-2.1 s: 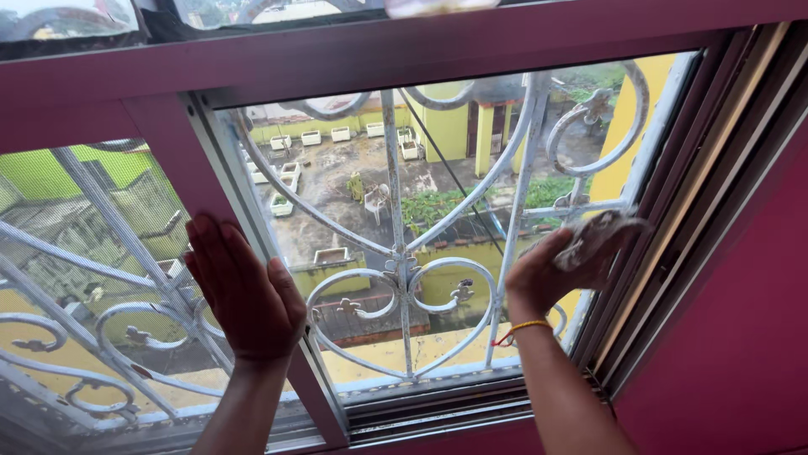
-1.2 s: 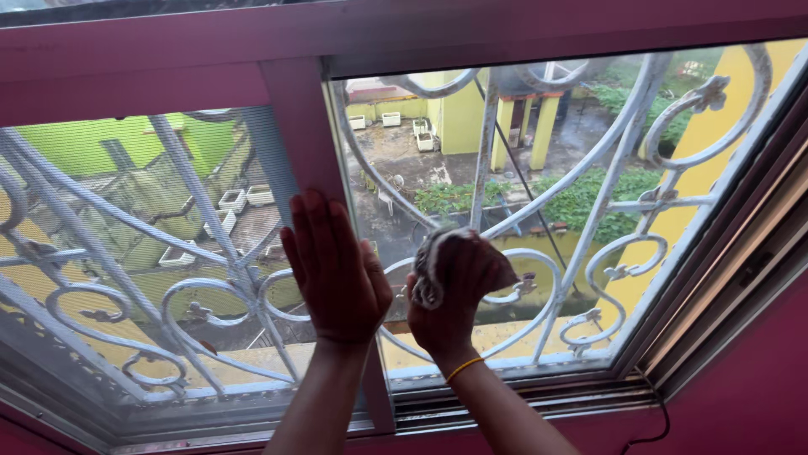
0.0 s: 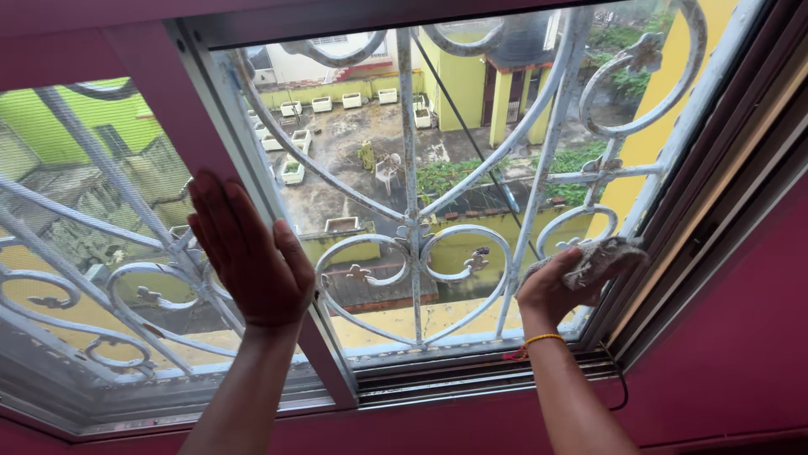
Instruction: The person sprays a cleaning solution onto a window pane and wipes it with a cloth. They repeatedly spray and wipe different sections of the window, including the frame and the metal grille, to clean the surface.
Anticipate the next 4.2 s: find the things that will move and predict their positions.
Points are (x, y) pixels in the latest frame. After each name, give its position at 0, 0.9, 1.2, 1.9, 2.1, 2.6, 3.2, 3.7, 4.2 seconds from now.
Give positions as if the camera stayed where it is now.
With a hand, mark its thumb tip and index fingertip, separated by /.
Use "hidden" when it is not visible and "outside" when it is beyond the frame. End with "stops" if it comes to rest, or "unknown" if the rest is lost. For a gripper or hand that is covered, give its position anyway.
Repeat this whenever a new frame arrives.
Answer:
grey cleaning cloth: (603, 263) (428, 310) (384, 322) (409, 309) (454, 310) (540, 317) (477, 348) (373, 340) (460, 331)
left hand: (277, 223)/(230, 183) (282, 231)/(244, 187) (287, 241)/(253, 191) (289, 248)/(240, 202) (291, 251)/(240, 206) (295, 257)/(247, 220) (302, 271)/(249, 232) (302, 267)/(255, 220) (303, 264)/(253, 223)
right hand: (576, 249)/(631, 264) (438, 282)/(440, 296) (391, 270)/(351, 295) (405, 299)/(397, 297) (448, 295)/(440, 297) (526, 311)/(518, 308) (461, 334)/(458, 333) (348, 331)/(347, 330) (453, 317)/(444, 316)

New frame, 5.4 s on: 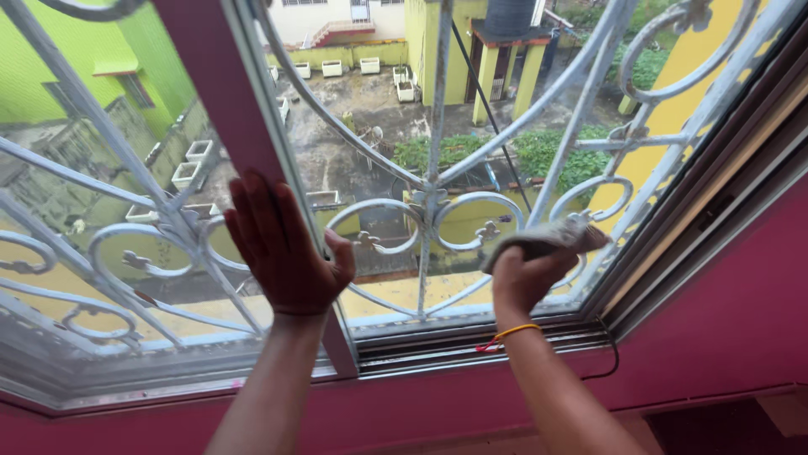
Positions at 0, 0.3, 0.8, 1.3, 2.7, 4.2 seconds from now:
grey cleaning cloth: (545, 244) (409, 237) (487, 197) (498, 117) (373, 111) (645, 66)
left hand: (322, 235)/(277, 186) (325, 231)/(284, 184) (326, 227)/(285, 183) (297, 135)/(219, 52) (299, 140)/(221, 62) (299, 155)/(201, 60)
right hand: (523, 246)/(579, 233) (396, 260)/(418, 228) (448, 224)/(505, 184) (464, 154)/(507, 89) (354, 167)/(328, 115) (567, 101)/(677, 37)

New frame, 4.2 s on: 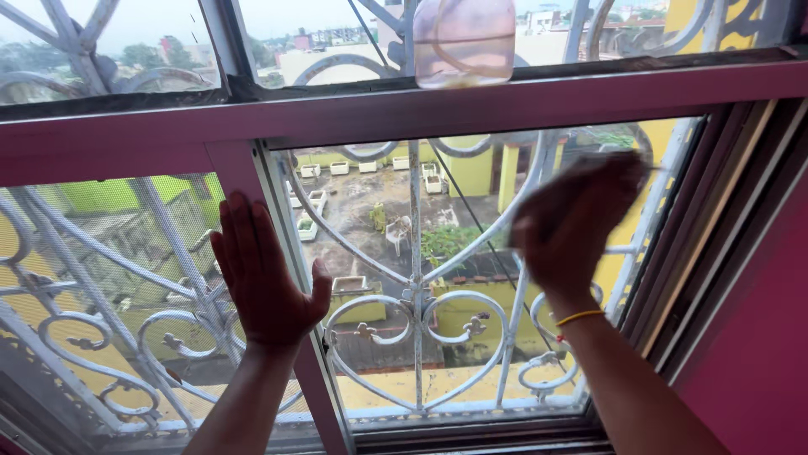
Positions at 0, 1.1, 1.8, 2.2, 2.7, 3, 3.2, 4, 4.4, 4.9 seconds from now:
grey cleaning cloth: (583, 192) (421, 223) (476, 195) (416, 250) (417, 236) (592, 215) (603, 199) (501, 219) (520, 202) (367, 253)
left hand: (314, 260)/(253, 203) (290, 260)/(262, 217) (294, 261)/(276, 216) (293, 259)/(275, 216) (295, 260)/(268, 218) (289, 259)/(258, 216) (285, 259)/(252, 218) (290, 261)/(261, 219) (289, 263)/(266, 221) (292, 263)/(269, 221)
right hand: (529, 215)/(601, 174) (390, 249)/(403, 193) (436, 191)/(502, 171) (376, 285)/(416, 218) (386, 277)/(395, 216) (544, 229)/(615, 188) (564, 202)/(643, 178) (460, 235)/(509, 191) (483, 203)/(551, 174) (325, 279)/(325, 236)

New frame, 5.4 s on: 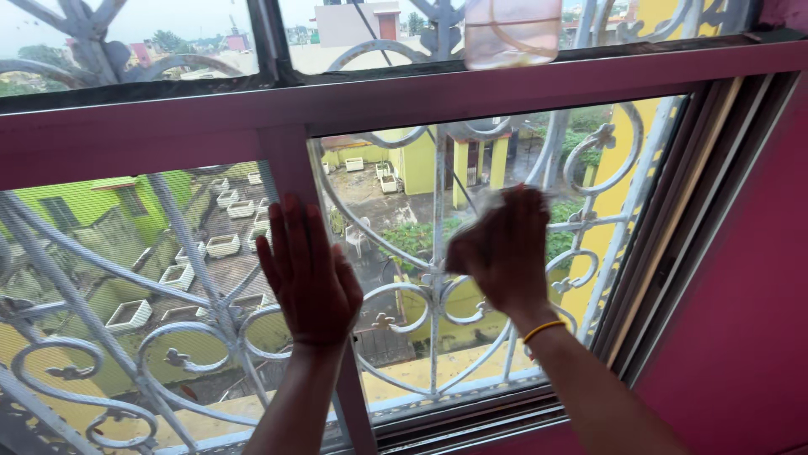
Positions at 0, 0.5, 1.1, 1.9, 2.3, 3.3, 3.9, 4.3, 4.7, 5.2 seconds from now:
grey cleaning cloth: (500, 230) (600, 219) (572, 265) (402, 266) (438, 267) (576, 271) (528, 267) (395, 306) (405, 271) (465, 295)
left hand: (333, 247)/(308, 206) (334, 264)/(304, 225) (339, 281)/(313, 238) (337, 285)/(316, 244) (333, 286)/(315, 244) (326, 286)/(296, 253) (328, 286)/(300, 253) (333, 292)/(311, 257) (338, 293)/(319, 257) (335, 291)/(319, 256)
right hand: (465, 248)/(505, 197) (572, 223)/(635, 206) (548, 251)/(600, 250) (367, 283)/(398, 248) (401, 289)/(439, 242) (545, 276)/(607, 256) (499, 264)/(550, 242) (368, 323)/(362, 286) (364, 292)/(399, 253) (436, 316)/(452, 276)

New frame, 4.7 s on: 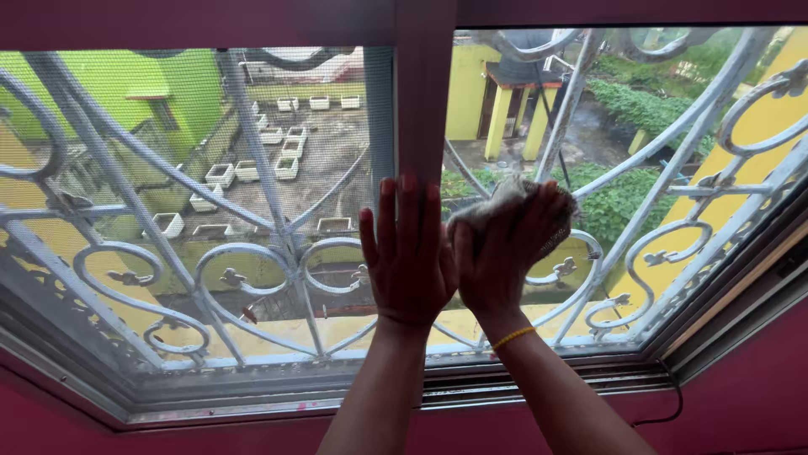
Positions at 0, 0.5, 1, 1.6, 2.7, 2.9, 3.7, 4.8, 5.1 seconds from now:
grey cleaning cloth: (515, 215) (557, 253) (698, 252) (616, 259) (506, 286) (609, 254) (682, 265) (471, 302) (568, 287)
left hand: (440, 230)/(428, 185) (434, 227)/(426, 184) (429, 228)/(410, 186) (425, 227)/(406, 184) (433, 236)/(424, 193) (433, 235)/(424, 192) (424, 231)/(405, 190) (428, 243)/(413, 200) (421, 243)/(418, 197)
right hand: (458, 233)/(517, 193) (517, 270)/(547, 230) (669, 247)/(750, 242) (582, 258)/(629, 245) (480, 302)/(504, 276) (566, 248)/(615, 244) (648, 260)/(700, 253) (449, 320)/(458, 302) (532, 289)/(585, 277)

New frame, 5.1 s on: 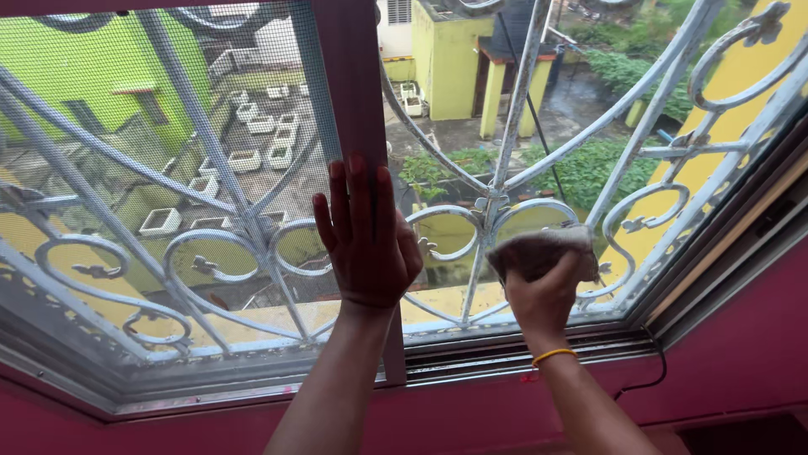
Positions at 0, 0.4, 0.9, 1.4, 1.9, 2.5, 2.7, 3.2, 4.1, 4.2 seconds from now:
grey cleaning cloth: (543, 254) (444, 283) (570, 261) (601, 263) (601, 302) (486, 321) (438, 325) (480, 328) (574, 323) (594, 318)
left hand: (385, 214)/(376, 166) (387, 214)/(374, 166) (398, 222)/(376, 165) (386, 221)/(360, 172) (403, 252)/(369, 215) (409, 250)/(383, 211) (412, 252)/(384, 210) (410, 253)/(386, 213) (404, 251)/(374, 215) (404, 254)/(370, 220)
right hand: (508, 258)/(560, 242) (418, 300)/(432, 275) (531, 270)/(589, 243) (585, 254)/(624, 251) (603, 288)/(596, 286) (469, 317)/(496, 312) (406, 325)/(435, 321) (466, 320)/(487, 313) (560, 314)/(580, 308) (582, 307)/(600, 303)

